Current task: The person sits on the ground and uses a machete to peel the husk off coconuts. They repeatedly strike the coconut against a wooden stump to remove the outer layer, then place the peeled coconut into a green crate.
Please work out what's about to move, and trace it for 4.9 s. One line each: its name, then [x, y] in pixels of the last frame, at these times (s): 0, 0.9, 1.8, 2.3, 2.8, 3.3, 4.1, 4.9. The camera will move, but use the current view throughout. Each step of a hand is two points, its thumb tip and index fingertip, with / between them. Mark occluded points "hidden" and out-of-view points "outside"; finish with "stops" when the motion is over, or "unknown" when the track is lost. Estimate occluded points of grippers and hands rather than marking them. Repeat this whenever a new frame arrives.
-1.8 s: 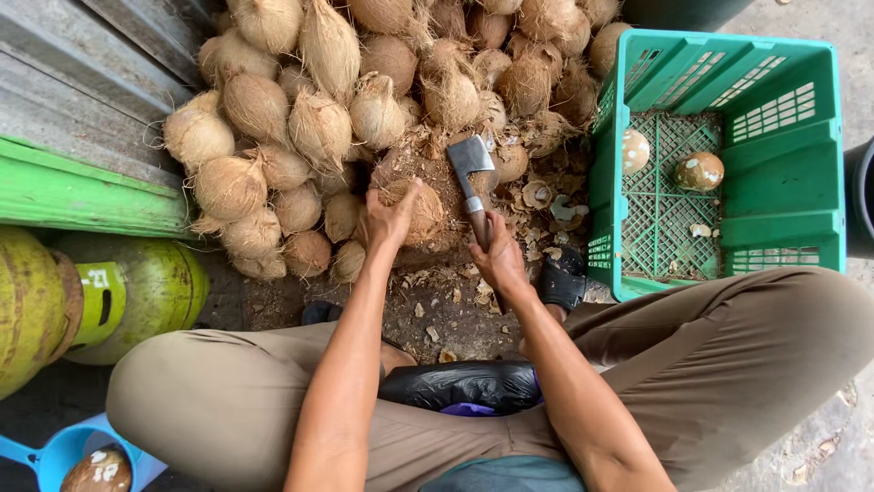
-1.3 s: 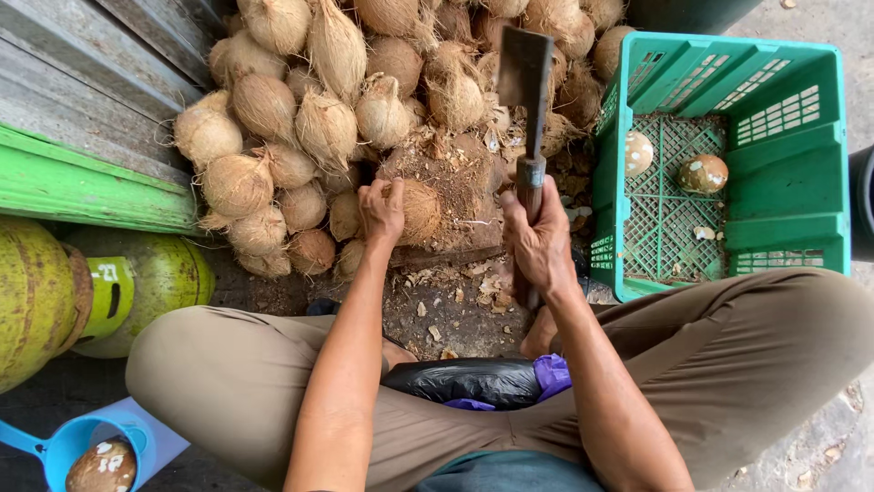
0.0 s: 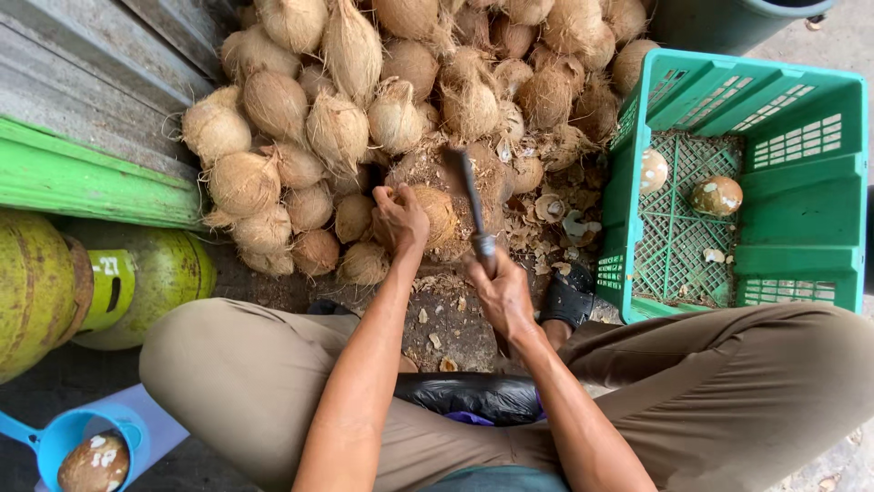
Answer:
wooden-handled cleaver: [482, 238] [479, 230] [476, 257] [496, 244] [505, 233] [496, 246] [467, 250] [504, 221]
left hand: [401, 181]/[400, 192] [405, 184]/[397, 193] [407, 191]/[397, 200] [412, 183]/[401, 188] [400, 187]/[401, 199] [402, 180]/[392, 181] [413, 184]/[392, 182] [405, 177]/[370, 168]
right hand: [474, 257]/[478, 269] [471, 255]/[475, 271] [468, 269]/[472, 280] [470, 258]/[481, 281] [478, 259]/[484, 277] [466, 258]/[472, 279] [465, 259]/[473, 276] [486, 240]/[496, 256]

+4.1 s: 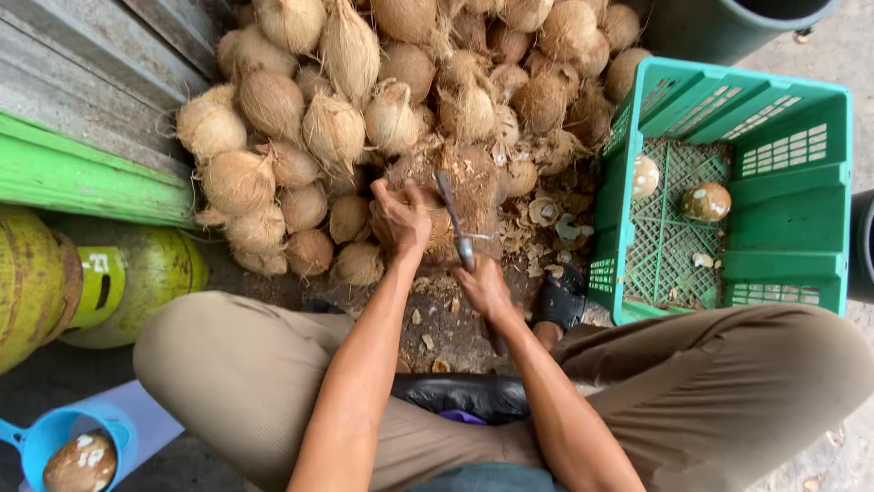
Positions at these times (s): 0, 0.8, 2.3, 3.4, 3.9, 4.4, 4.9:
wooden-handled cleaver: [463, 247] [500, 217] [478, 236] [472, 234] [478, 241] [462, 247] [502, 220]
round brown coconut: [422, 223] [416, 213] [420, 208] [418, 200] [426, 211] [409, 211] [410, 203]
left hand: [411, 181]/[390, 180] [403, 175]/[368, 166] [406, 172]/[373, 171] [409, 164]/[369, 151] [425, 166]/[382, 147] [400, 177]/[387, 177] [392, 170]/[379, 177]
right hand: [461, 256]/[468, 272] [483, 235]/[492, 252] [465, 253]/[469, 267] [463, 240]/[469, 256] [460, 246]/[466, 259] [450, 258]/[451, 266] [469, 241]/[477, 266]

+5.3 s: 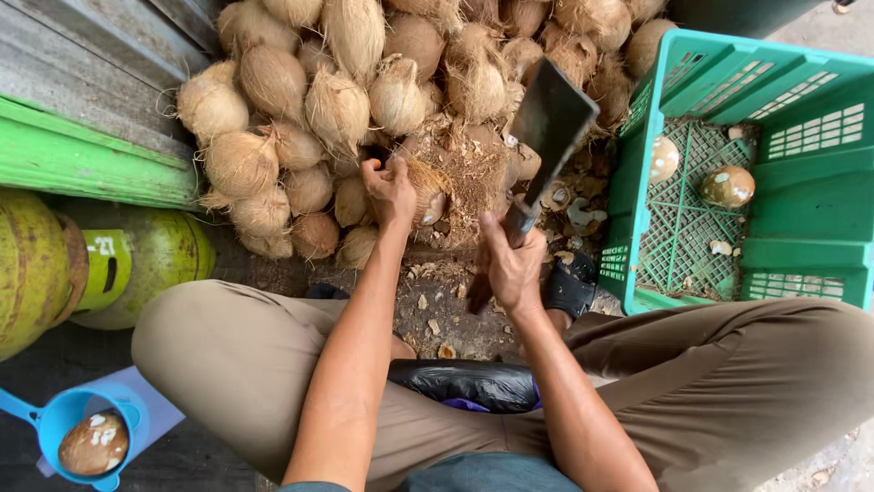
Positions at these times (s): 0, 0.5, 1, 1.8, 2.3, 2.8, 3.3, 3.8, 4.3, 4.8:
wooden-handled cleaver: [524, 205] [472, 237] [492, 215] [475, 237] [470, 239] [480, 217] [481, 210] [471, 233] [479, 233] [497, 213]
left hand: [396, 163]/[379, 166] [398, 167]/[379, 169] [420, 173]/[378, 158] [397, 169]/[390, 170] [403, 168]/[377, 159] [404, 174]/[378, 164] [399, 173]/[377, 163] [392, 172]/[374, 171] [396, 164]/[383, 165] [402, 173]/[388, 175]
right hand: [476, 232]/[481, 259] [460, 244]/[465, 265] [472, 235]/[477, 238] [461, 249]/[466, 265] [460, 249]/[463, 263] [466, 243]/[473, 262] [465, 238]/[477, 256] [455, 251]/[465, 267] [462, 245]/[467, 263] [467, 242]/[472, 265]

